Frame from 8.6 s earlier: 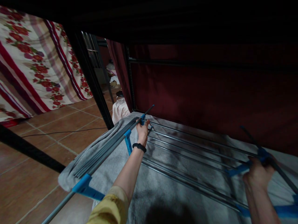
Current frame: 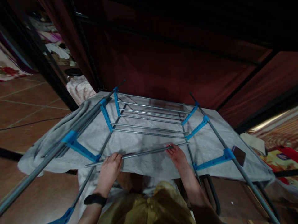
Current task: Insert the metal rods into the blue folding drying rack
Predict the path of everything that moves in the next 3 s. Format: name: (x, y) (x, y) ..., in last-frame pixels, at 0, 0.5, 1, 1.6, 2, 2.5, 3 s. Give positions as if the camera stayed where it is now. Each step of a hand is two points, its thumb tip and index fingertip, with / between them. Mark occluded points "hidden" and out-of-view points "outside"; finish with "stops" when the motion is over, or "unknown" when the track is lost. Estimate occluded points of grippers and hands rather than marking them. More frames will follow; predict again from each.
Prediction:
blue and metal drying rack: (151, 131) (151, 131) (151, 131) (152, 130) (153, 129) (153, 124) (151, 121)
silver metal rod: (141, 153) (151, 156) (150, 152) (147, 152) stops
left hand: (118, 160)/(121, 159) (134, 160)/(139, 158) (133, 152)/(138, 150) (113, 138)/(110, 135) (112, 127)/(111, 126) (115, 121)/(115, 119) (117, 119)/(116, 118)
right hand: (172, 145)/(172, 145) (176, 150)/(176, 149) (173, 149)/(172, 150) (189, 138)/(193, 138) unknown

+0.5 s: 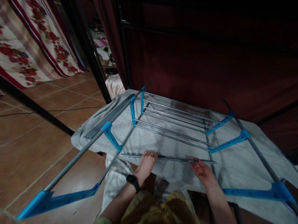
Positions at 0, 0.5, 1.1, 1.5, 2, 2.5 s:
blue and metal drying rack: (172, 134) (172, 134) (172, 132) (174, 132) (173, 126) (172, 123)
silver metal rod: (167, 158) (167, 153) (164, 153) stops
left hand: (152, 158)/(156, 157) (152, 150)/(156, 150) (136, 132)/(134, 129) (136, 122)/(135, 122) (139, 117)/(140, 116) (141, 115)/(140, 115)
right hand: (196, 160)/(197, 159) (192, 158)/(192, 159) (216, 151)/(221, 152) unknown

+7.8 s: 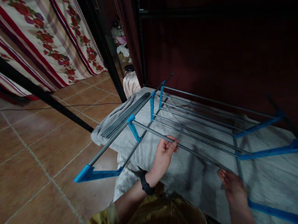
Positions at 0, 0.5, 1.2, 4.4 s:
silver metal rod: (182, 146) (165, 132) (181, 106) (197, 154)
left hand: (178, 142)/(175, 140) (181, 140)/(180, 139) (180, 142)/(181, 138) (157, 144)/(159, 143)
right hand: (231, 173)/(231, 175) (204, 166)/(205, 165) (189, 165)/(189, 164) unknown

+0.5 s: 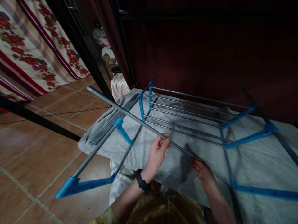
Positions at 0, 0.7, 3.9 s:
silver metal rod: (156, 132) (167, 105) (188, 150)
left hand: (170, 139)/(169, 137) (169, 141)/(170, 136) (150, 145)/(152, 143)
right hand: (195, 160)/(197, 159) (182, 161)/(182, 160) unknown

